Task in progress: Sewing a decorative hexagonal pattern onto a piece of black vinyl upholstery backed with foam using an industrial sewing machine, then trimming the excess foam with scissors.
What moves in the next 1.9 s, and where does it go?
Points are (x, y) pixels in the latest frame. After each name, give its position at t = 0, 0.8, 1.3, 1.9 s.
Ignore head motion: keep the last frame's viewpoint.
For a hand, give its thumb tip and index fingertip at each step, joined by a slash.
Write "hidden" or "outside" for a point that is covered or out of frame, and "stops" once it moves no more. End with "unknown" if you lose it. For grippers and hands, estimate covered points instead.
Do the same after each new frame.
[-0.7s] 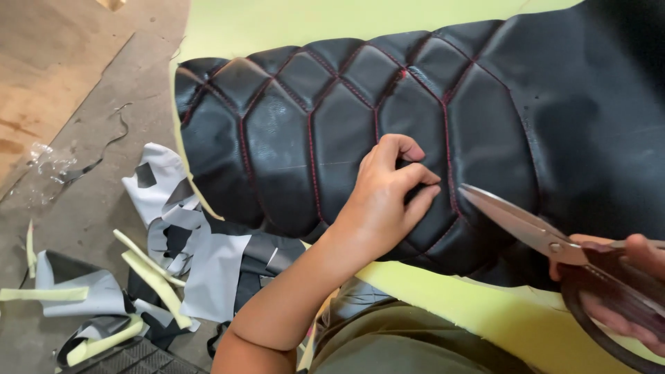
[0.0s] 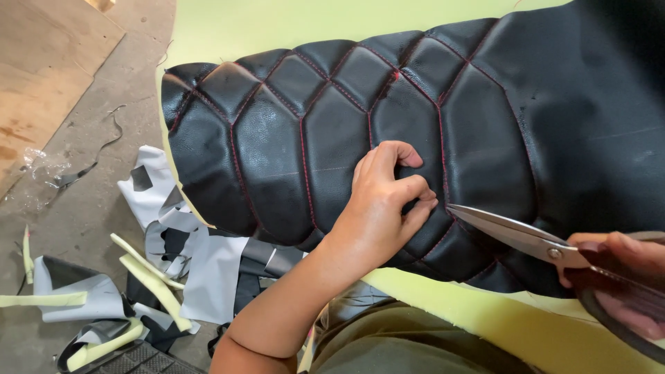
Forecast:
left hand: (433, 198)/(423, 201) (434, 194)/(447, 189) stops
right hand: (608, 231)/(567, 287) (632, 255)/(570, 281) (612, 247)/(569, 288) (585, 245)/(557, 277)

